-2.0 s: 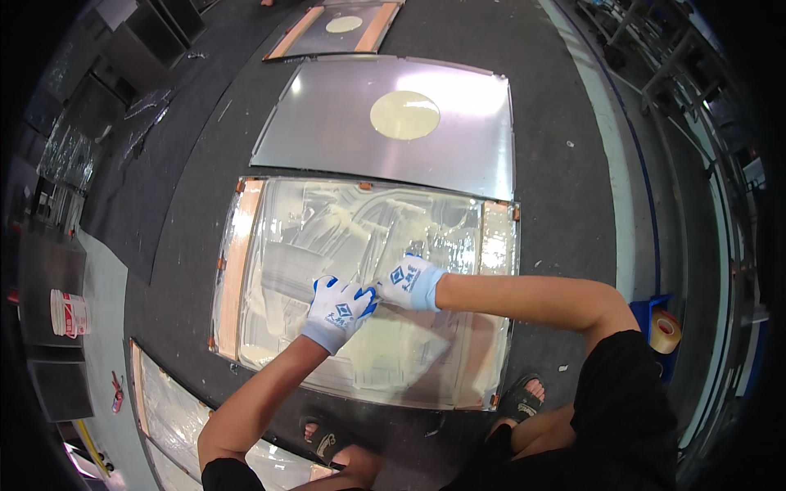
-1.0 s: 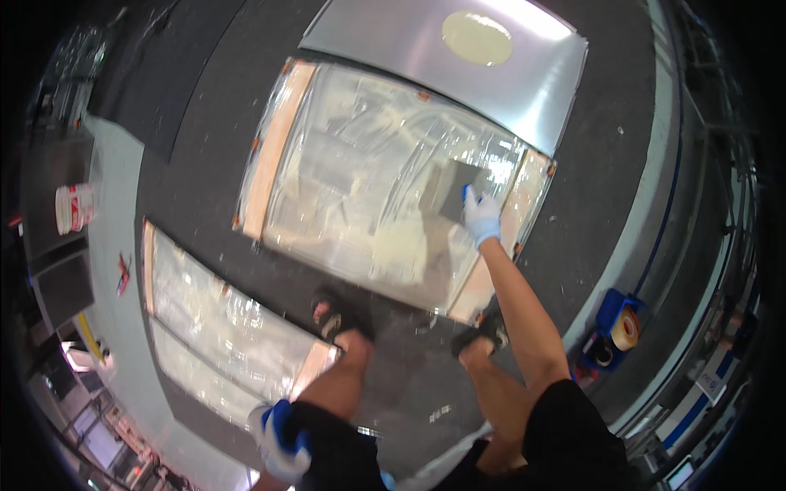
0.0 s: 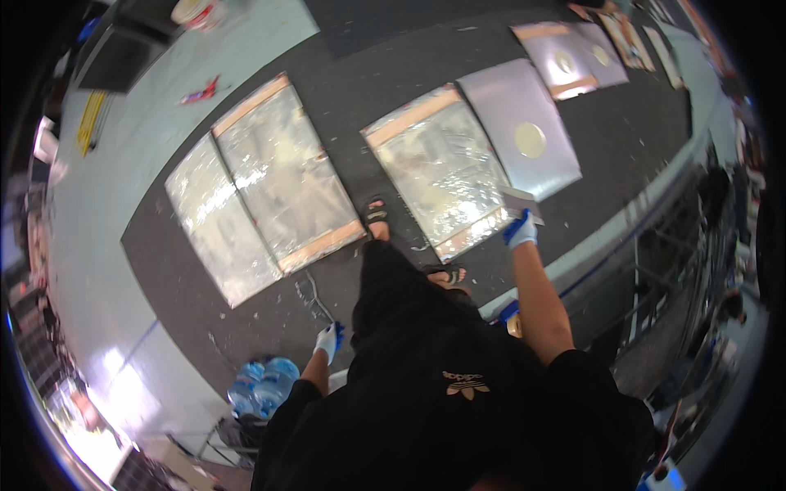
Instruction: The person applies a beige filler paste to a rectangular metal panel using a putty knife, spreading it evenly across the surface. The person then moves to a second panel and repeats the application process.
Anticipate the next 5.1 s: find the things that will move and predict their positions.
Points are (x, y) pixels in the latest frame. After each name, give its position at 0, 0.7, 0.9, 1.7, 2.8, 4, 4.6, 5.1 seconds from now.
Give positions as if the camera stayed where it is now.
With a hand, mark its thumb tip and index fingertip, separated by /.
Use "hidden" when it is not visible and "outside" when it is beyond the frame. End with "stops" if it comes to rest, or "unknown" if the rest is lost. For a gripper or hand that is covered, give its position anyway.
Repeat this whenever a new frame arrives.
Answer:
wide metal putty knife: (521, 206) (525, 200) (527, 205) (526, 213) (538, 186) (591, 171) (614, 154) (626, 157)
left hand: (334, 320)/(341, 326) (411, 376)/(416, 378) (411, 388)/(417, 388) (357, 343)/(366, 347) (464, 379)/(467, 377) (487, 359)/(492, 357) (552, 345)/(543, 346) (554, 332)/(556, 327)
right hand: (525, 208)/(516, 211) (531, 197)/(528, 210) (532, 202)/(528, 215) (530, 209)/(522, 224) (542, 183)/(537, 193) (592, 166)/(592, 178) (615, 150)/(614, 160) (626, 153)/(627, 164)

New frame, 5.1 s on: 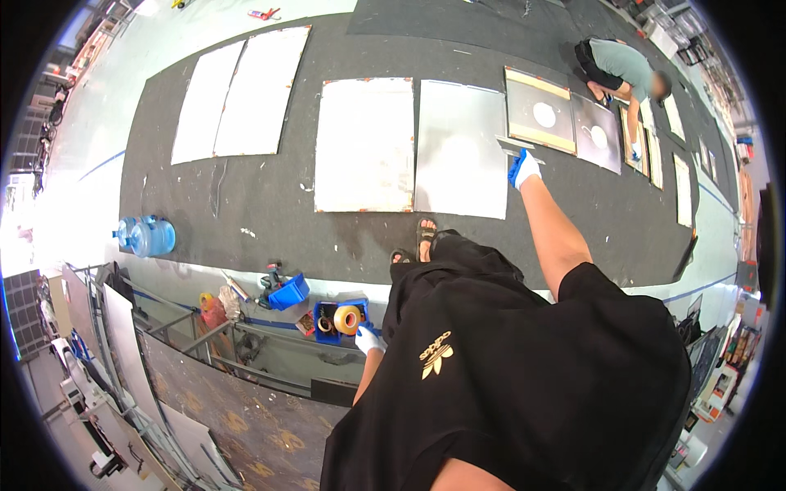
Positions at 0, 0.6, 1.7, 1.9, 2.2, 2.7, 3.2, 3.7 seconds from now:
wide metal putty knife: (519, 149) (528, 145) (534, 130) (533, 120) (524, 109) (513, 124) (488, 139) (482, 143)
left hand: (358, 319)/(366, 320) (366, 304)/(375, 307) (441, 272)/(448, 274) (431, 245)/(435, 247) (457, 261)/(461, 263) (517, 270)/(521, 275) (424, 232)/(415, 237) (421, 227)/(410, 233)
right hand: (522, 147)/(520, 157) (529, 142)/(526, 152) (537, 127)/(531, 139) (534, 119)/(532, 130) (526, 108)/(524, 118) (517, 127)/(523, 132) (490, 138)/(494, 135) (480, 143)/(484, 142)

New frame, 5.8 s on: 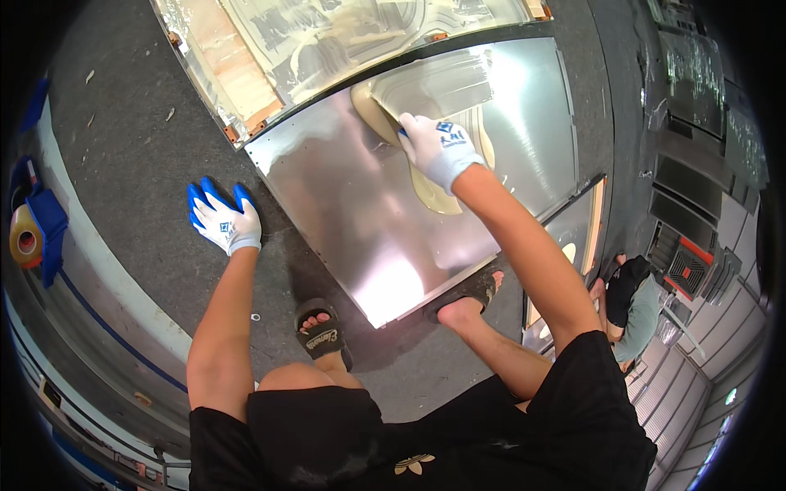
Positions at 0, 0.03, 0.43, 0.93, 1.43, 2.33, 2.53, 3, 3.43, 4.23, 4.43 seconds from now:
wide metal putty knife: (392, 117) (394, 120) (457, 74) (376, 103) (336, 138) (330, 113) (313, 123) (255, 142) (322, 140) (285, 123) (270, 137)
left hand: (236, 188)/(202, 178) (236, 188)/(202, 178) (236, 185)/(202, 175) (236, 184)/(203, 175) (237, 179)/(204, 171) (287, 371)/(285, 362) (284, 365)/(282, 355) (248, 310)/(247, 298) (242, 318)/(243, 310) (252, 322)/(249, 316) (250, 322)/(248, 314)
right hand: (405, 134)/(411, 131) (410, 132)/(417, 129) (460, 85)/(466, 82) (388, 115)/(395, 111) (346, 135)/(351, 128) (357, 109)/(352, 102) (343, 119)/(333, 114) (275, 134)/(271, 127) (345, 149)/(346, 137) (304, 136)/(306, 123) (277, 149)/(276, 129)

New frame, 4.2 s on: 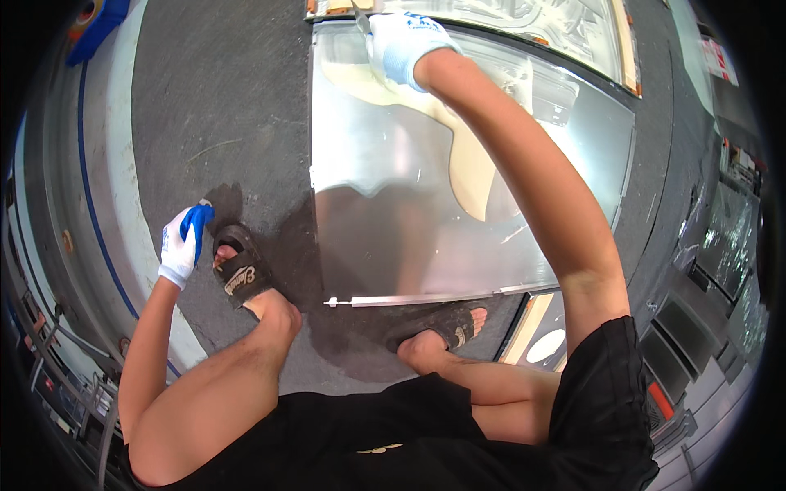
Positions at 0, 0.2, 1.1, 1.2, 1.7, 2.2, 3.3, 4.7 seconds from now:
wide metal putty knife: (364, 23) (342, 28) (319, 86) (321, 108) (363, 153) (345, 40) (364, 207) (386, 154)
left hand: (199, 214)/(201, 210) (197, 214)/(201, 208) (192, 207)/(197, 203) (192, 207)/(197, 203) (190, 211)/(193, 207) (187, 212)/(192, 207) (188, 206)/(192, 202) (257, 144)/(244, 105)
right hand: (374, 42)/(382, 40) (341, 39)/(351, 28) (349, 95)/(346, 86) (353, 121)/(341, 112) (396, 158)/(387, 154) (381, 39)/(371, 38) (404, 217)/(390, 215) (395, 169)/(403, 163)

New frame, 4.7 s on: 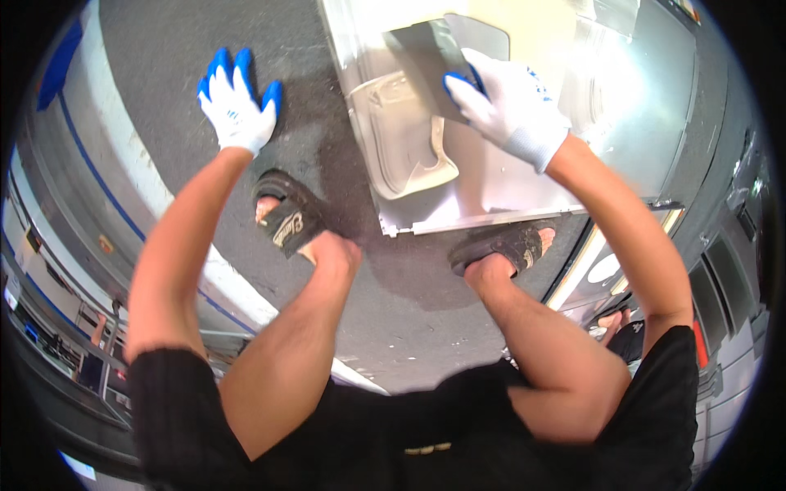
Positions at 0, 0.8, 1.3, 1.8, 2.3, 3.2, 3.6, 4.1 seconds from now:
wide metal putty knife: (432, 66) (412, 155) (492, 192) (476, 37) (460, 40) (453, 160) (416, 207) (414, 219)
right hand: (447, 84)/(454, 75) (424, 169)/(440, 172) (504, 205)/(508, 200) (495, 26)/(497, 20) (477, 31)/(469, 23) (476, 193)/(477, 182) (449, 220)/(443, 215) (442, 227)/(439, 224)

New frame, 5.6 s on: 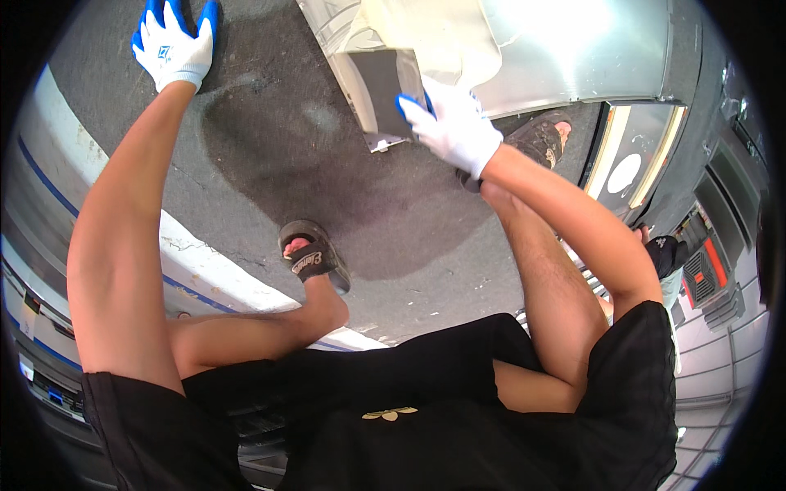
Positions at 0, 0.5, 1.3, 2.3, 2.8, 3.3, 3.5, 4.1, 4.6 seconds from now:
wide metal putty knife: (383, 92) (407, 106) (446, 95) (435, 103) (396, 113) (404, 105) (392, 113) (388, 114) (550, 80)
right hand: (402, 104)/(421, 99) (422, 118)/(440, 129) (467, 104)/(481, 101) (456, 116)/(465, 83) (416, 126)/(429, 105) (426, 121)/(441, 105) (417, 124)/(432, 105) (415, 128)/(420, 94) (562, 99)/(565, 94)

